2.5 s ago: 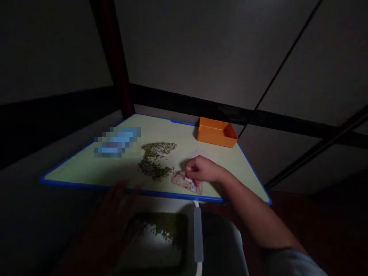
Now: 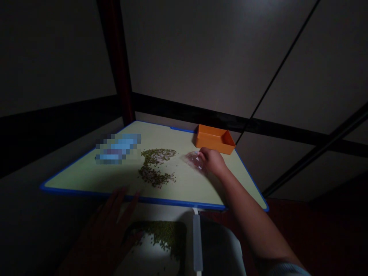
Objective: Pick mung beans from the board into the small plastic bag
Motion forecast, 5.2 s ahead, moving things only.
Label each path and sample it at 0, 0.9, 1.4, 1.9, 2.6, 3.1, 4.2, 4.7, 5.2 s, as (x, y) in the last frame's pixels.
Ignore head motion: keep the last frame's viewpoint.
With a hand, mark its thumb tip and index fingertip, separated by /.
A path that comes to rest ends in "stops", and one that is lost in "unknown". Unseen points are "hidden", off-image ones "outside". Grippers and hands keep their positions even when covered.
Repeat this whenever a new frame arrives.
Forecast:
translucent pink semicircular plastic piece: (195, 160) (169, 156) (168, 164) (179, 175) (194, 174) (199, 181) (191, 190) (191, 185) (181, 185)
left hand: (137, 226)/(140, 196) (136, 224)/(135, 198) (137, 224)/(137, 196) (139, 223)/(134, 193) (139, 220)/(138, 192) (140, 217)/(136, 191) (142, 221)/(139, 192) stops
right hand: (198, 153)/(199, 157) (174, 156)/(173, 152) (174, 162)/(172, 157) (185, 172)/(183, 168) (194, 167)/(198, 172) (196, 175)/(202, 179) (185, 184)/(193, 187) (182, 178)/(192, 182) (176, 178)/(185, 183)

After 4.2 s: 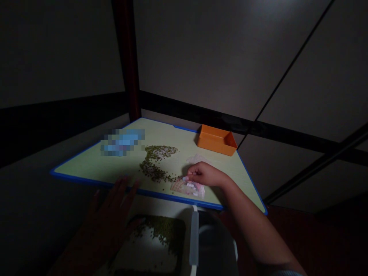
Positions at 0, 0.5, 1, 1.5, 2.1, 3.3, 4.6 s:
translucent pink semicircular plastic piece: (189, 187) (189, 183) (179, 182) (176, 185) (190, 171) (181, 184) (196, 181)
right hand: (183, 181)/(191, 185) (181, 175)/(191, 180) (175, 174)/(183, 180) (171, 179)/(170, 179) (189, 163)/(189, 165) (177, 176)/(179, 180) (191, 175)/(197, 178)

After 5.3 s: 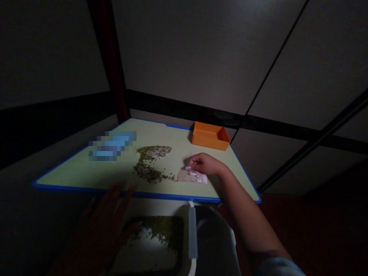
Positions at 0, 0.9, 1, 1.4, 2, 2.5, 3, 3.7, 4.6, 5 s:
translucent pink semicircular plastic piece: (192, 176) (191, 163) (191, 163) (194, 162) (184, 170) (189, 173) (190, 175) (190, 180) (187, 183) (187, 175)
right hand: (187, 169)/(192, 172) (193, 157)/(196, 160) (192, 156)/(195, 160) (193, 156)/(196, 158) (182, 163)/(185, 167) (187, 166)/(191, 169) (187, 167)/(191, 170) (188, 174)/(191, 176) (182, 177)/(188, 178) (185, 167)/(190, 170)

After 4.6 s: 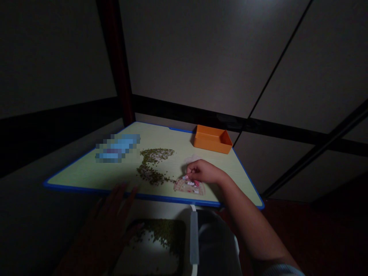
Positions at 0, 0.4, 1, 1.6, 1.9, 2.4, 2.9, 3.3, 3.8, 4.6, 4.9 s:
translucent pink semicircular plastic piece: (189, 186) (189, 178) (192, 180) (193, 189) (187, 188) (189, 185) (193, 181) (193, 181) (194, 176) (188, 181) (188, 180)
right hand: (184, 180)/(189, 181) (187, 170)/(192, 173) (189, 172)/(193, 175) (189, 182)/(193, 184) (183, 181)/(189, 183) (186, 179)/(192, 181) (191, 174)/(196, 176) (191, 174)/(197, 176) (193, 168)/(197, 171) (187, 173)/(192, 176) (186, 173)/(191, 176)

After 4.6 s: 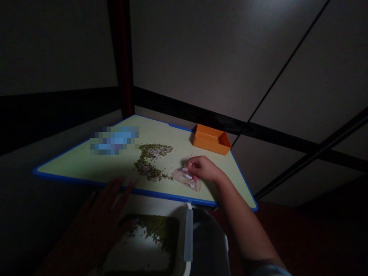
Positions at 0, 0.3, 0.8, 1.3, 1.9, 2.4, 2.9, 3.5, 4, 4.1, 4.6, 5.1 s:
translucent pink semicircular plastic piece: (186, 179) (186, 178) (189, 172) (191, 170) (185, 176) (191, 170) (192, 168) (189, 169) (186, 172) (185, 171) (188, 166) (177, 162)
right hand: (185, 171)/(190, 174) (185, 171)/(190, 174) (188, 164)/(194, 168) (191, 162)/(194, 166) (183, 169)/(189, 173) (192, 162)/(195, 165) (194, 159)/(196, 162) (190, 161)/(193, 165) (185, 163)/(188, 167) (186, 162)/(188, 166) (189, 159)/(192, 161) (177, 156)/(182, 157)

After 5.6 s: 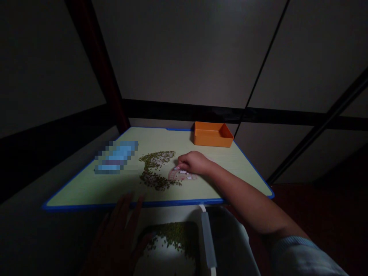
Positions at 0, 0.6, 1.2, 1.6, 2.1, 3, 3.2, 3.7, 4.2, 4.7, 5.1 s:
translucent pink semicircular plastic piece: (182, 175) (189, 177) (190, 177) (191, 173) (193, 172) (194, 180) (192, 180) (198, 182) (200, 183) (196, 185) (196, 184)
right hand: (177, 167)/(181, 169) (184, 172)/(190, 173) (185, 171)/(191, 172) (185, 169)/(193, 168) (188, 166)/(195, 167) (188, 178)/(195, 175) (185, 177)/(193, 175) (194, 180)/(199, 175) (194, 180)/(200, 178) (191, 183)/(198, 179) (190, 182)/(197, 179)

